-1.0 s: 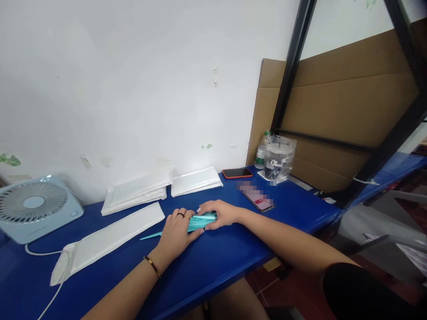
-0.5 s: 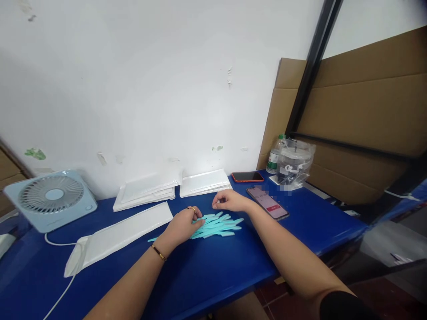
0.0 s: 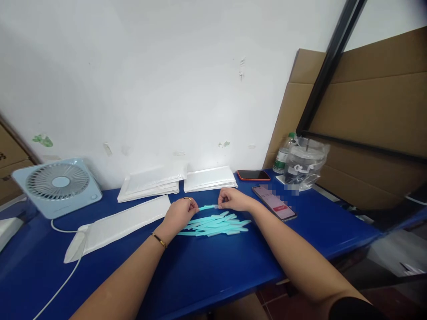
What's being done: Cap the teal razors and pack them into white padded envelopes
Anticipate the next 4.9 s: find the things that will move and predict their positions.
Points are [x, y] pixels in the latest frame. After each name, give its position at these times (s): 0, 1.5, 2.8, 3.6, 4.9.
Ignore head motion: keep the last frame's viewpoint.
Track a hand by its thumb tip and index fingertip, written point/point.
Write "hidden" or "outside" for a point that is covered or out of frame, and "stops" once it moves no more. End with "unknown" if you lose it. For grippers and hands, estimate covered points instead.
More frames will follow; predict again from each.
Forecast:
left hand: [198, 209]/[197, 212] [195, 208]/[193, 211] [204, 218]/[201, 221] [192, 222]/[191, 223] [193, 208]/[193, 209]
right hand: [220, 208]/[220, 207] [222, 207]/[224, 204] [229, 219]/[229, 217] [216, 210]/[214, 208] [234, 210]/[232, 208]

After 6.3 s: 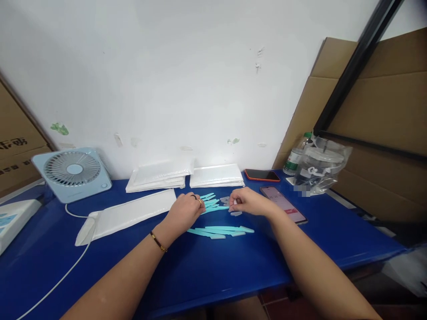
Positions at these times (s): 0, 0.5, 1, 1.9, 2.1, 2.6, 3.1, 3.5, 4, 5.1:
bunch of teal razors: [208, 204] [208, 204] [208, 204] [208, 204] [208, 204] [208, 204] [208, 204] [206, 210] [216, 225] [209, 232]
left hand: [205, 208]/[202, 213] [215, 222]/[212, 222] [199, 206]/[197, 208] [205, 233]/[202, 224] [206, 228]/[202, 229] [202, 197]/[203, 205] [202, 196]/[203, 203] [206, 202]/[200, 186] [221, 242]/[218, 214] [199, 204]/[198, 206]
right hand: [230, 209]/[231, 208] [248, 231]/[244, 228] [235, 204]/[234, 202] [231, 202]/[231, 203] [226, 215]/[223, 212] [234, 187]/[233, 188] [225, 189]/[227, 191] [232, 183]/[233, 184] [218, 193]/[218, 193] [228, 190]/[229, 188]

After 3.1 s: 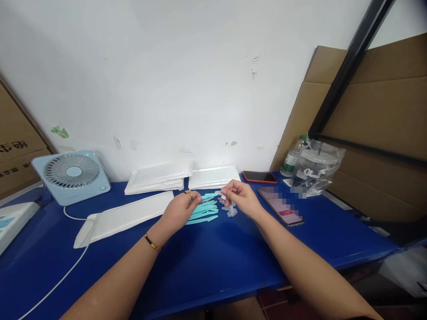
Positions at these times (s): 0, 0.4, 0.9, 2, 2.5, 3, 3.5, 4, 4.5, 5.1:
bunch of teal razors: [203, 212] [203, 211] [213, 226] [206, 233] stops
left hand: [201, 198]/[201, 205] [205, 203]/[199, 188] [219, 243]/[217, 216] [197, 205]/[196, 208] [198, 203]/[198, 206] [202, 217]/[200, 220] [197, 209]/[194, 215] [198, 209]/[196, 213] [207, 220]/[204, 222] [198, 203]/[196, 208]
right hand: [223, 191]/[225, 193] [230, 185]/[231, 186] [217, 195]/[217, 195] [226, 191]/[227, 189] [219, 197]/[219, 195] [230, 202]/[229, 202] [225, 206]/[223, 205] [220, 208]/[221, 205] [224, 199]/[224, 199] [225, 201]/[226, 202]

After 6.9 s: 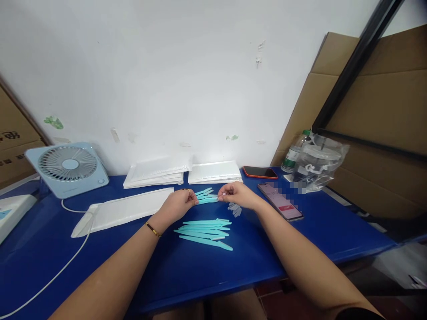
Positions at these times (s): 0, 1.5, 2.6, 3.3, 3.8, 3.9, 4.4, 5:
left hand: [198, 201]/[195, 203] [196, 196]/[194, 198] [197, 197]/[196, 199] [205, 217]/[203, 219] [197, 200]/[195, 202] [197, 200]/[196, 202] [205, 213]/[205, 210] [198, 195]/[197, 205]
right hand: [219, 200]/[219, 199] [223, 195]/[223, 191] [218, 198]/[218, 194] [232, 195]/[231, 195] [222, 194]/[219, 193] [220, 196]/[217, 194] [230, 197]/[227, 197] [229, 193]/[228, 192]

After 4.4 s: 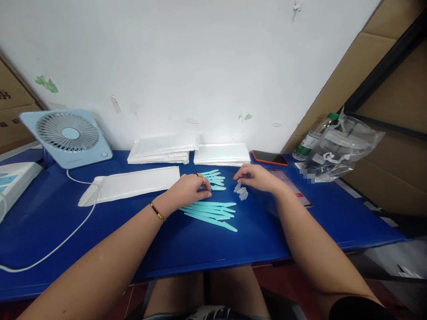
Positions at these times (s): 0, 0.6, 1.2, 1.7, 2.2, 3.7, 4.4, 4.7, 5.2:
bunch of teal razors: [211, 212] [211, 212] [211, 212] [207, 181] [210, 180] [212, 183] stops
left hand: [211, 193]/[210, 191] [205, 175]/[202, 185] [207, 175]/[197, 190] [207, 192]/[206, 174] [207, 184]/[207, 177] [208, 184]/[207, 181] [203, 195]/[202, 199] [205, 195]/[203, 198] [208, 195]/[206, 196]
right hand: [237, 180]/[233, 180] [238, 175]/[237, 174] [230, 181]/[223, 182] [220, 194]/[218, 186] [220, 183]/[217, 177] [229, 184]/[226, 181] [237, 196]/[234, 190] [235, 200]/[236, 198] [230, 198]/[230, 196]

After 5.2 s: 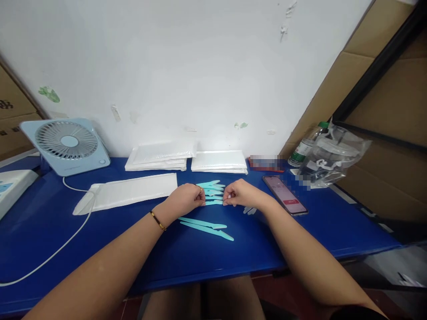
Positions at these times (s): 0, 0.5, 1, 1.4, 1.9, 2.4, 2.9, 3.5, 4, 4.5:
bunch of teal razors: [209, 190] [209, 190] [209, 190] [209, 190] [209, 190] [209, 190] [209, 198] [218, 193] [225, 194] [241, 196]
teal razor: [209, 230] [209, 230] [209, 230] [209, 230] [208, 214] [209, 213] hidden hidden hidden hidden
clear plastic razor cap: [252, 212] [252, 212] [252, 212] [251, 212] [230, 212] [224, 211] hidden hidden hidden hidden
left hand: [204, 202]/[203, 203] [207, 214]/[204, 214] [206, 206]/[205, 207] [211, 231]/[209, 222] [210, 218]/[205, 216] [209, 218]/[206, 215] [201, 208]/[201, 188] [208, 200]/[208, 193] [229, 211]/[229, 196] [236, 226]/[220, 223]
right hand: [226, 205]/[227, 203] [239, 210]/[238, 209] [220, 207]/[218, 207] [253, 213]/[247, 207] [236, 216]/[234, 214] [230, 214]/[228, 214] [219, 211]/[209, 184] [217, 192]/[212, 176] [208, 203]/[205, 194] [216, 212]/[218, 206]

